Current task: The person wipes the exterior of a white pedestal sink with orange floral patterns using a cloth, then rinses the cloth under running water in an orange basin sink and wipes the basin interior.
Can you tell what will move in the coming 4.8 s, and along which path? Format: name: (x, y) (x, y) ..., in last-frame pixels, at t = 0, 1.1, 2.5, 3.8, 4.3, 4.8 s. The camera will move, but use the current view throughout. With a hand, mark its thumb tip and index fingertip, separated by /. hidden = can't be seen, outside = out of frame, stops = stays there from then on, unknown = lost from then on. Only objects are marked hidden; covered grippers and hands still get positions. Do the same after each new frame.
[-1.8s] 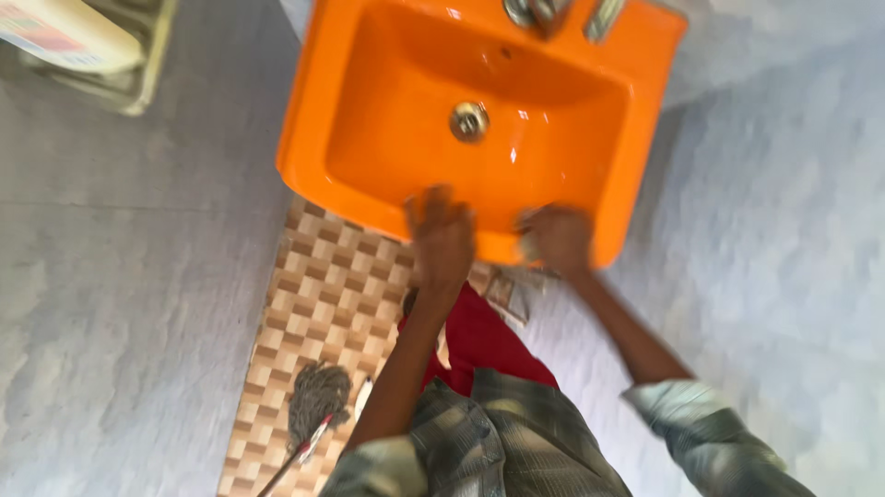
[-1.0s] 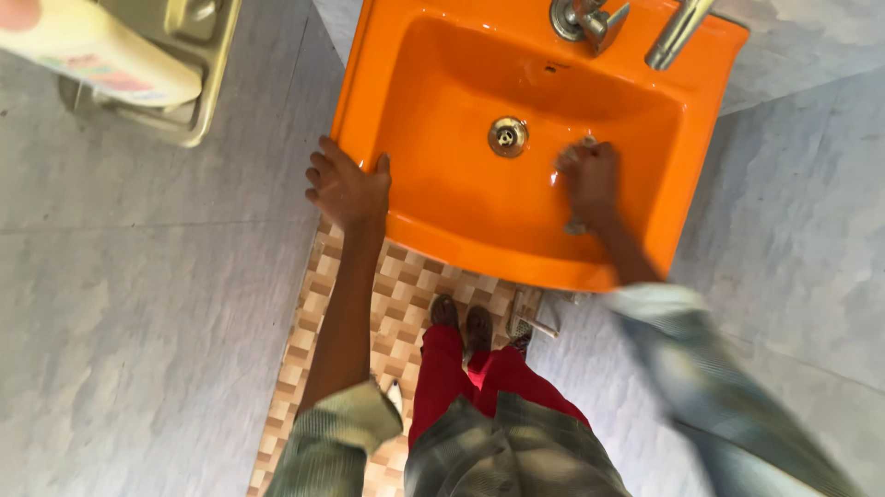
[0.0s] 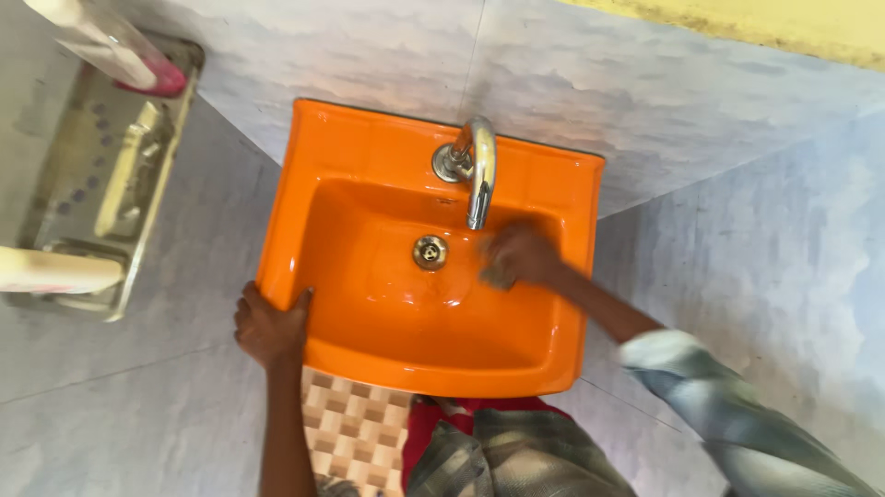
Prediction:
grey-beige cloth: (498, 268) (520, 194) (470, 284) (491, 253) (495, 230) (477, 253)
left hand: (310, 293)/(255, 286) (465, 200)/(433, 158) (449, 267)/(452, 255) (478, 247)/(485, 240) (490, 235)/(489, 224) (453, 244)/(459, 240)
right hand: (488, 272)/(494, 273) (517, 233)/(519, 202) (487, 267)/(467, 262) (466, 245)/(460, 236) (502, 231)/(476, 238) (478, 260)/(462, 272)

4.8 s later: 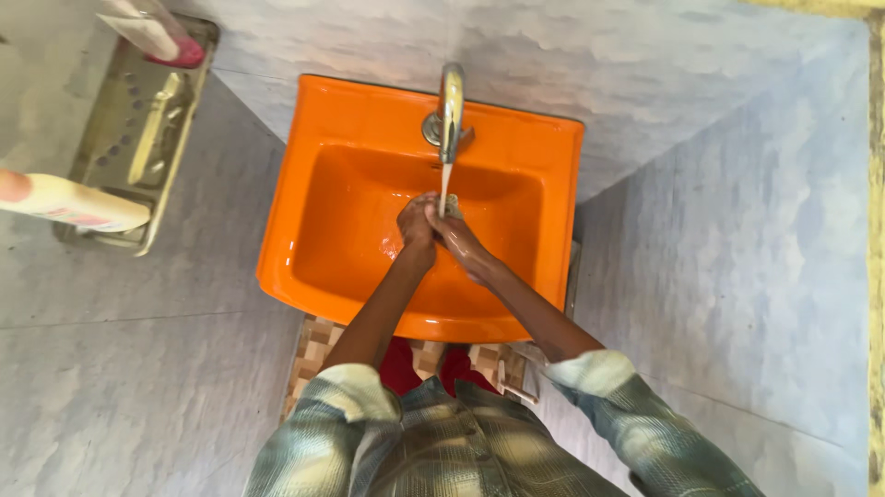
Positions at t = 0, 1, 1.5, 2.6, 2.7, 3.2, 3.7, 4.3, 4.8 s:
grey-beige cloth: (447, 208) (431, 195) (428, 210) (435, 209) (433, 205) (437, 183) (429, 202) (403, 188) (446, 196)
left hand: (428, 199)/(436, 197) (380, 183)/(376, 185) (434, 210)/(431, 191) (411, 226)/(409, 203) (405, 216)/(400, 196) (375, 172)/(382, 182) (300, 183)/(330, 188) (403, 174)/(414, 170) (446, 188)/(433, 169)
right hand: (441, 208)/(427, 220) (507, 177)/(495, 179) (445, 207)/(445, 216) (468, 175)/(454, 159) (473, 172)/(457, 155) (524, 154)/(507, 145) (579, 148)/(562, 146) (417, 201)/(418, 179) (465, 177)/(429, 178)

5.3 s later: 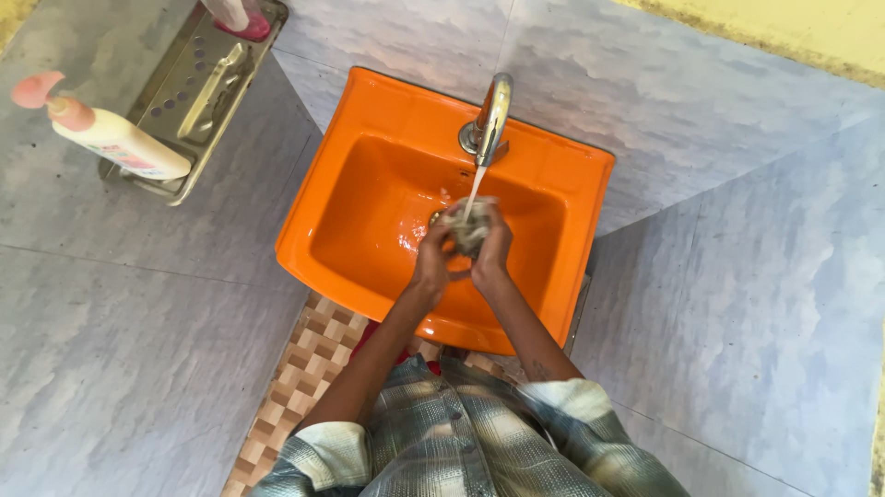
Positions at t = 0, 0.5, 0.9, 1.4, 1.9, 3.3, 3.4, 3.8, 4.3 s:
grey-beige cloth: (469, 226) (454, 237) (451, 219) (438, 149) (360, 87) (455, 268) (499, 283) (382, 308) (481, 233)
chrome tap handle: (494, 149) (501, 152) (485, 131) stops
left hand: (443, 224)/(457, 216) (437, 211)/(459, 219) (437, 195)/(453, 201) (437, 161)/(435, 127) (324, 128)/(330, 124) (428, 295)/(425, 285) (440, 324)/(447, 288) (344, 293)/(342, 279) (365, 186)/(356, 161)
right hand: (493, 208)/(474, 209) (478, 170)/(493, 155) (484, 172)/(489, 168) (452, 131)/(435, 134) (340, 109)/(339, 95) (428, 305)/(433, 297) (477, 300)/(490, 299) (403, 307)/(397, 289) (500, 248)/(503, 229)

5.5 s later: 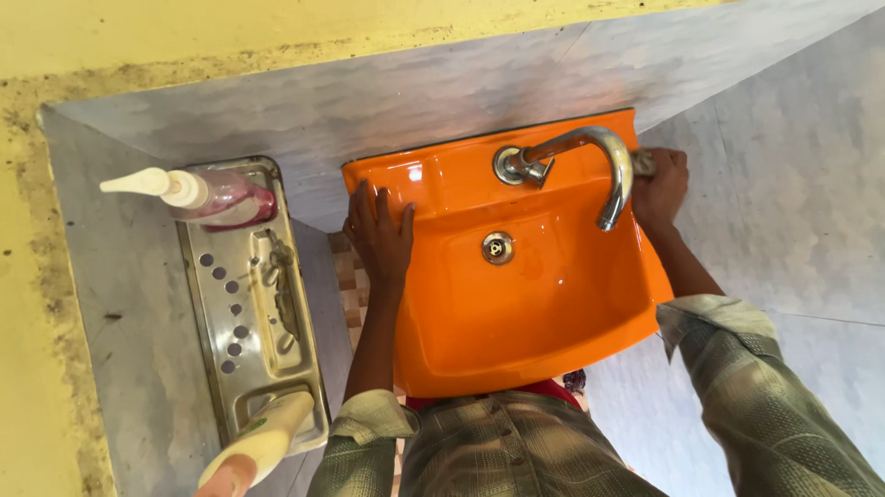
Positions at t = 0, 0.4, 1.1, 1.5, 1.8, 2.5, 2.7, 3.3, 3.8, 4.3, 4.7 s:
grey-beige cloth: (643, 164) (583, 179) (625, 199) (660, 220) (652, 318) (641, 383) (626, 313) (623, 308) (528, 338) (607, 310) (443, 331)
left hand: (411, 205)/(382, 189) (429, 233)/(401, 205) (559, 302)/(538, 262) (625, 329)/(589, 313) (662, 369)/(624, 353) (573, 368)/(555, 353) (589, 381)/(571, 368) (584, 331)/(581, 335) (488, 335)/(488, 324) (421, 313)/(369, 289) (400, 300)/(393, 298)
right hand: (634, 169)/(635, 156) (580, 192)/(574, 170) (611, 222)/(609, 197) (662, 229)/(664, 213) (642, 290)/(658, 258) (635, 369)/(673, 324) (616, 300)/(652, 249) (616, 299)/(658, 269) (548, 336)/(562, 350) (586, 306)/(611, 281) (487, 323)/(484, 297)

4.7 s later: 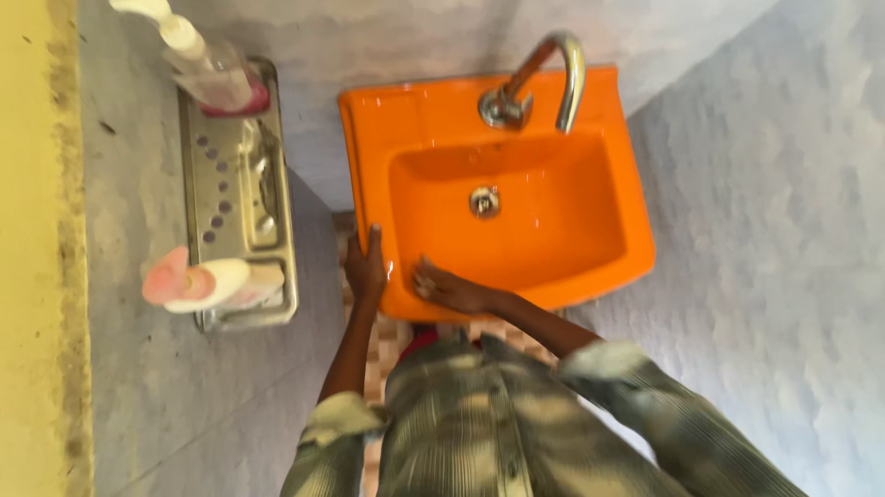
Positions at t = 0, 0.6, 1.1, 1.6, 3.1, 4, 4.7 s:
grey-beige cloth: (425, 275) (475, 199) (528, 162) (500, 267) hidden (487, 228) (508, 225)
chrome tap handle: (517, 112) (517, 112) (517, 112) (517, 112) (517, 112) (517, 112) (506, 156)
left hand: (375, 235)/(369, 237) (394, 212)/(353, 215) (390, 195)/(351, 199) (390, 200)/(353, 197) (451, 183)/(476, 187) (458, 208)/(480, 209) (481, 191)/(508, 199)
right hand: (468, 264)/(463, 240) (462, 204)/(478, 186) (519, 163)/(520, 162) (473, 259)/(482, 257) (475, 194)/(473, 215) (502, 195)/(500, 181) (508, 138)/(502, 157)

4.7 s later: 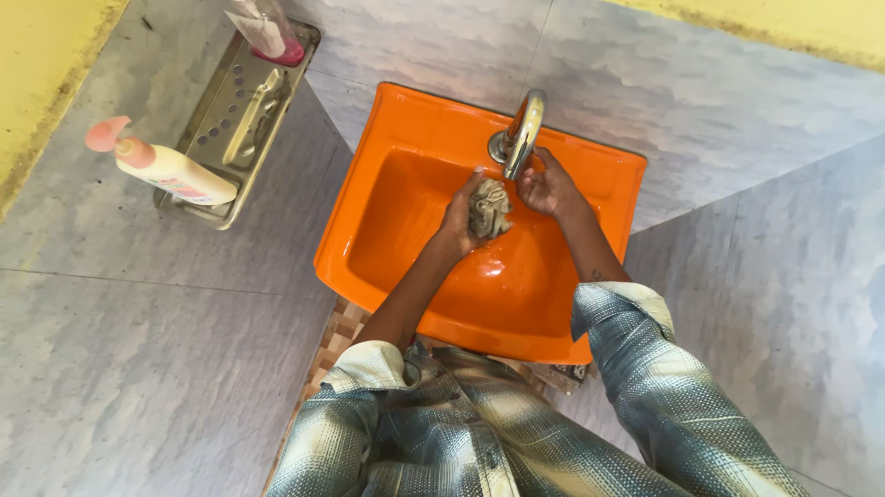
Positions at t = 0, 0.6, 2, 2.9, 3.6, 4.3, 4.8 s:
grey-beige cloth: (488, 210) (498, 216) (495, 214) (510, 204) (497, 220) (494, 238) (513, 220)
chrome tap handle: (523, 156) (533, 158) (538, 152) (538, 152) (538, 152) (526, 165) (503, 140)
left hand: (476, 166)/(499, 187) (485, 183)/(507, 200) (482, 184)/(495, 195) (518, 188)/(513, 200) (488, 190)/(506, 193) (485, 200)/(494, 218) (496, 178)/(509, 194)
right hand: (535, 144)/(522, 159) (523, 165)/(521, 178) (514, 215)/(509, 206) (518, 186)/(505, 202) (517, 190)/(508, 189) (512, 176)/(522, 160) (532, 150)/(532, 157)

